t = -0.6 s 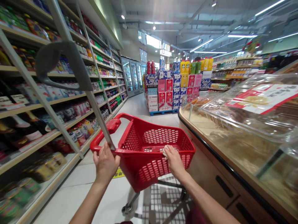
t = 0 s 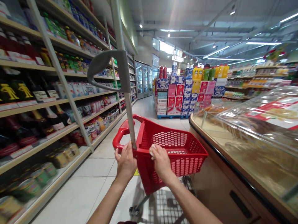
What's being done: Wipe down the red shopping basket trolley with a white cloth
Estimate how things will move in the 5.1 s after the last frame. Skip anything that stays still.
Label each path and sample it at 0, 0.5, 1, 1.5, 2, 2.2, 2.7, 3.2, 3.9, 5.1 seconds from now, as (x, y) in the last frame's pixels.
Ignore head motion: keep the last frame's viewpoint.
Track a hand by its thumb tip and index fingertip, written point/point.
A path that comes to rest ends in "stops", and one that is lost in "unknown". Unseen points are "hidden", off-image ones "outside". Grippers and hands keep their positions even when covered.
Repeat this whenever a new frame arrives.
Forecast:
white cloth: (152, 151) (139, 134) (125, 126) (141, 168) (154, 170) (161, 157) (177, 169) (181, 159) (197, 163) (188, 155)
left hand: (130, 158)/(131, 141) (126, 159)/(132, 142) (124, 161)/(131, 143) (123, 161)/(131, 142) (124, 157)/(129, 140) (137, 156)/(138, 142) (149, 160)/(153, 149) (155, 163)/(158, 152) stops
right hand: (157, 155)/(151, 148) (138, 138)/(131, 131) (129, 139)/(121, 135) (142, 181)/(137, 177) (153, 175)/(149, 170) (161, 171)/(156, 165) (173, 172)/(168, 167) (185, 171)/(179, 164) (201, 174)/(194, 165) (192, 170)/(186, 161)

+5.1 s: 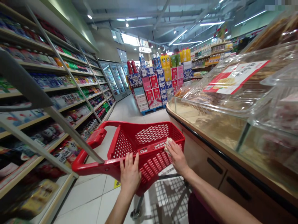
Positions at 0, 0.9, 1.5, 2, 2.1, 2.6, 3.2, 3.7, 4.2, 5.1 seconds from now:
white cloth: (168, 145) (155, 169) (140, 170) (114, 179) (106, 162) (136, 170) (157, 151) (171, 160) (178, 143) (165, 144)
left hand: (137, 169)/(138, 154) (128, 172)/(129, 156) (118, 176)/(120, 161) (94, 182)/(95, 163) (93, 183)/(94, 163) (93, 184)/(94, 165) (114, 175)/(117, 158) (116, 173)/(118, 158) stops
right hand: (173, 158)/(167, 151) (156, 169)/(149, 165) (140, 181)/(133, 178) (113, 187)/(104, 185) (111, 184)/(103, 180) (140, 177)/(130, 175) (164, 163)/(156, 159) (174, 162)/(166, 158) (183, 154)/(177, 148) (168, 147)/(162, 142)

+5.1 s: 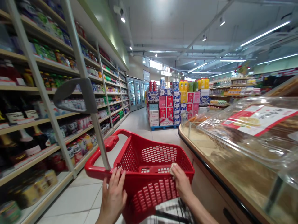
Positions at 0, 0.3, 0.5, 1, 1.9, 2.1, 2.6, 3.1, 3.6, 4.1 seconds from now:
red shopping basket trolley: (143, 175) (145, 174) (145, 173) (146, 167) (142, 172) (139, 167) (138, 167) (134, 165) (131, 166) (133, 167)
white cloth: (173, 169) (188, 165) (166, 166) (147, 166) (135, 164) (139, 129) (161, 157) (142, 166) (145, 160) (135, 160)
left hand: (120, 187)/(125, 170) (120, 191)/(127, 172) (129, 191)/(131, 174) (133, 192)/(143, 175) (124, 183)/(122, 185) (141, 184)/(141, 181) (152, 172)/(153, 167) (134, 164)/(136, 157) (140, 163)/(141, 154) (135, 161)/(138, 153)
right hand: (176, 173)/(170, 166) (188, 171)/(182, 165) (177, 175)/(170, 167) (151, 170)/(146, 165) (139, 172)/(132, 160) (143, 147)/(132, 141) (168, 160)/(160, 152) (149, 169)/(141, 159) (152, 162)/(150, 151) (159, 155)/(160, 144)

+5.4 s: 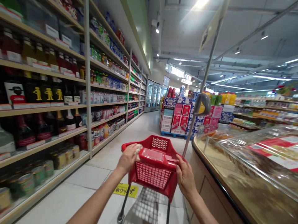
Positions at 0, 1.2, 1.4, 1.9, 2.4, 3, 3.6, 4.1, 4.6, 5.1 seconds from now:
red shopping basket trolley: (155, 162) (159, 162) (159, 162) (158, 162) (157, 161) (159, 163) stops
white cloth: (138, 153) (151, 157) (146, 155) (173, 161) (186, 168) (175, 163) (144, 153) (162, 161) (147, 156) (144, 153)
left hand: (141, 153)/(144, 147) (149, 155)/(152, 150) (146, 153)/(147, 148) (170, 160)/(172, 155) (182, 166)/(184, 162) (174, 165)/(177, 159) (148, 154)/(150, 148) (155, 159)/(158, 153) (147, 155)/(150, 149) (152, 154)/(154, 148)
right hand: (178, 166)/(176, 156) (185, 169)/(183, 161) (186, 169)/(184, 160) (184, 169)/(183, 159) (194, 166)/(197, 155) (192, 168)/(195, 156) (186, 167)/(186, 155) (185, 170)/(184, 159) (185, 171)/(184, 161) (186, 173)/(184, 162)

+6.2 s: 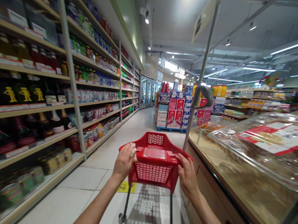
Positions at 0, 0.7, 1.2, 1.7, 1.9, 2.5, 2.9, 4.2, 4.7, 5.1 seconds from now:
white cloth: (134, 153) (131, 151) (148, 155) (160, 153) (155, 152) (158, 156) (168, 157) (168, 158) (182, 157) (184, 156)
left hand: (140, 155)/(142, 147) (134, 153)/(137, 146) (149, 157)/(152, 149) (157, 159)/(161, 152) (160, 154)/(161, 147) (152, 168)/(150, 150) (156, 162)/(153, 150) stops
right hand: (180, 167)/(178, 157) (180, 167)/(177, 157) (180, 167)/(178, 157) (180, 167)/(177, 156) (181, 167)/(178, 156) (163, 160)/(159, 154) (173, 164)/(167, 157) (174, 169)/(166, 159) (184, 164)/(179, 156) (184, 163)/(179, 155)

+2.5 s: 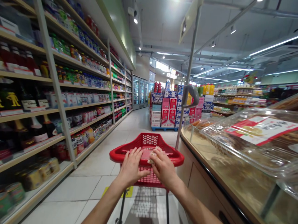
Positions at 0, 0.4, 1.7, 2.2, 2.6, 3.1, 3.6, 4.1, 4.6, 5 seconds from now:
white cloth: (152, 158) (162, 158) (162, 159) (176, 156) (178, 155) (176, 155) (164, 158) (171, 155) (183, 153) (181, 152)
left hand: (147, 171)/(144, 152) (150, 164)/(147, 152) (150, 164)/(148, 153) (153, 164)/(150, 153) (151, 164)/(149, 153) (152, 164)/(149, 153) (154, 164)/(151, 153) (152, 164)/(150, 153) stops
right hand: (158, 161)/(153, 156) (167, 164)/(161, 157) (168, 169)/(160, 160) (178, 163)/(173, 156) (178, 162)/(173, 154) (177, 163)/(172, 154) (174, 165)/(168, 156) (176, 163)/(170, 154) (180, 159)/(175, 151) (179, 160)/(174, 151)

